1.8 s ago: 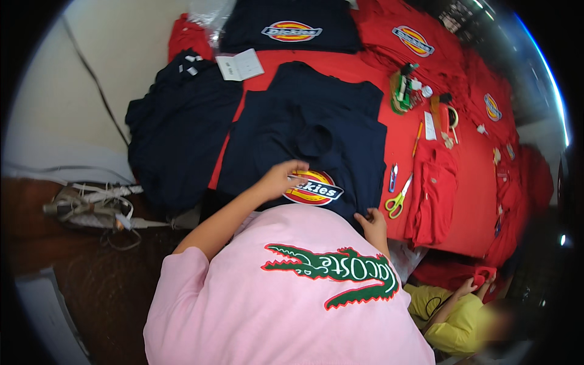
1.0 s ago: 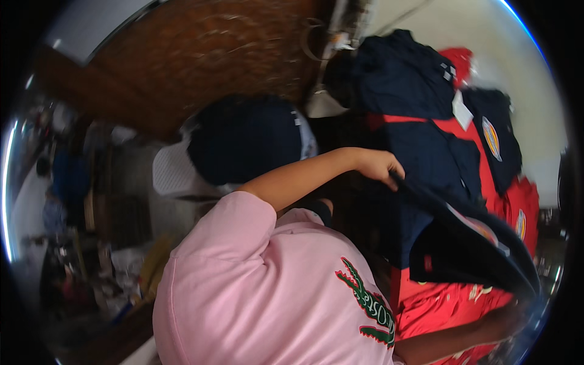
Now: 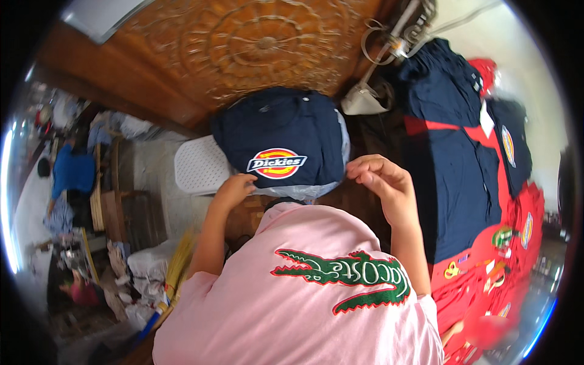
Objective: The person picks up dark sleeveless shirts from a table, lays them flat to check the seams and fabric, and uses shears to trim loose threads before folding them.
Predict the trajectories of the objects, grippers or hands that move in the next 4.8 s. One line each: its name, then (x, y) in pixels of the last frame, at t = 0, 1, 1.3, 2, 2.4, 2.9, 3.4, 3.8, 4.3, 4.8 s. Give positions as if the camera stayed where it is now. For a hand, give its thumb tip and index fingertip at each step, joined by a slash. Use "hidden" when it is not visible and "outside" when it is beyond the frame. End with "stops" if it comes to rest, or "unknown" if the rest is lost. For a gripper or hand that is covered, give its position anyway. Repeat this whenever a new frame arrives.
navy sleeveless shirt with Dickies logo: (278, 141) (348, 126) stops
navy sleeveless shirt with Dickies logo: (452, 192) (452, 192) (452, 192) (455, 194) (481, 192) (479, 205) (479, 208) (483, 196) (466, 191) (441, 195)
left hand: (253, 189)/(255, 179) (422, 197)/(425, 195) (437, 169)/(446, 157) (480, 147)/(473, 142) (496, 135)/(492, 133) (501, 210)/(499, 210) (496, 209)/(492, 210) (482, 154)/(489, 147) (464, 162)/(476, 147) (455, 146)/(457, 147)
right hand: (362, 174)/(356, 170) (447, 241)/(436, 230) (454, 250)/(446, 248) (488, 221)/(487, 226) (510, 238)/(509, 237) (510, 221)/(508, 216) (512, 224)/(510, 221) (514, 243)/(514, 238) (493, 239)/(492, 239) (465, 250)/(463, 248)

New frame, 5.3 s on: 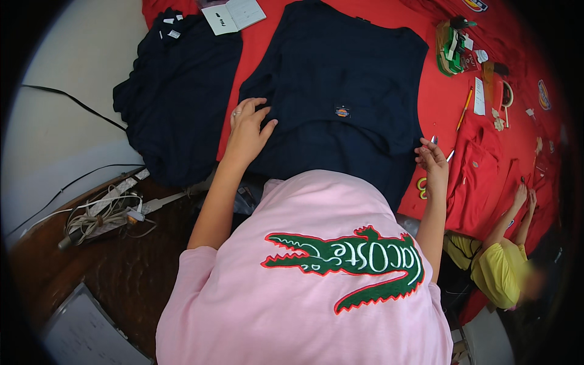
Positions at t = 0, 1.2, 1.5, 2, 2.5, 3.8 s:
navy sleeveless shirt with Dickies logo: (328, 141) (352, 147) (349, 136) (358, 134) (343, 143) (337, 120)
blue thread snips: (433, 141) (426, 146) (424, 149) (424, 136) (390, 121) (434, 108)
left hand: (272, 119)/(270, 108) (351, 139)/(350, 134) (355, 108)/(354, 105) (363, 101)/(361, 95) (365, 103)/(364, 99) (312, 39)/(301, 14)
right hand: (424, 148)/(422, 140) (423, 154)/(430, 154) (421, 150)/(429, 146) (429, 126)/(422, 119) (374, 125)/(370, 120) (426, 104)/(424, 104)

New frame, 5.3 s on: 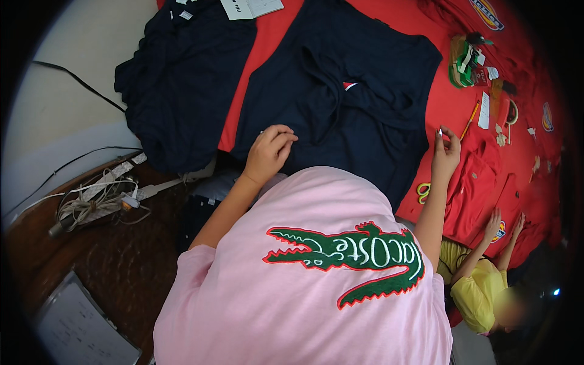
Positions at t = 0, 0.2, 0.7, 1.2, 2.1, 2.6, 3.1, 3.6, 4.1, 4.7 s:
navy sleeveless shirt with Dickies logo: (338, 128) (345, 127) (331, 122) (335, 118) (323, 123) (321, 122) (320, 124) (327, 122) (331, 116) (330, 113)
blue thread snips: (441, 135) (438, 140) (440, 145) (440, 145) (403, 149) (397, 162) (419, 161) (390, 180) (388, 178) (415, 166)
left hand: (291, 144)/(295, 140) (307, 149)/(311, 136) (245, 70)/(239, 63) (388, 161)/(393, 149) (379, 164)/(375, 157) (381, 167)/(379, 159) (376, 160)/(377, 155) (372, 171)/(370, 172) (371, 173)/(371, 173) (375, 158)/(374, 159)
right hand: (437, 134)/(441, 127) (437, 148)/(440, 143) (415, 146)/(414, 135) (395, 160)/(397, 155) (408, 154)/(406, 145) (394, 169)/(396, 157) (412, 161)/(413, 159) (386, 180)/(390, 175) (381, 177)/(379, 175) (409, 167)/(402, 165)

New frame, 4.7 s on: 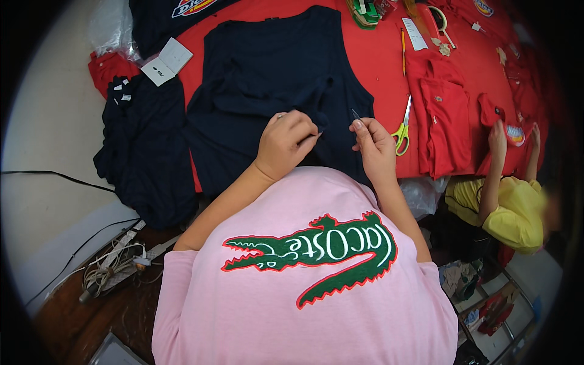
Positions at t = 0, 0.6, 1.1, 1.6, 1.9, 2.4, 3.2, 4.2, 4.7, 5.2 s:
navy sleeveless shirt with Dickies logo: (260, 119) (252, 129) (253, 130) (252, 128) (267, 144) (252, 145) (275, 85) stops
blue thread snips: (359, 121) (328, 139) (336, 141) (346, 130) (349, 133) (430, 151) (369, 146) (395, 108) (385, 100) (384, 105)
left hand: (314, 135)/(311, 136) (317, 141)/(308, 135) (310, 142)/(308, 137) (313, 143)/(311, 139) (284, 123)/(279, 110) (155, 132)/(154, 124) (187, 145)/(185, 127) (167, 253)/(221, 224) (175, 359)/(253, 353) (133, 332)/(183, 349)
right hand: (351, 125)/(347, 128) (325, 144)/(323, 144) (329, 145)/(332, 145) (336, 135)/(337, 134) (338, 132)/(341, 132) (412, 147)/(423, 156) (358, 146)/(360, 122) (392, 116)/(401, 101) (385, 115)/(387, 97) (405, 142)/(414, 131)

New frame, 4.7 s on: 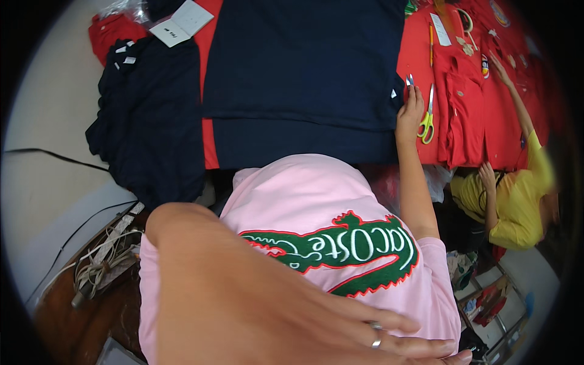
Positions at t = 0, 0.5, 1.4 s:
left hand: outside/(359, 359) outside outside/(446, 353)
right hand: (408, 101)/(412, 84) (426, 129)/(436, 120) (420, 121)/(427, 114)

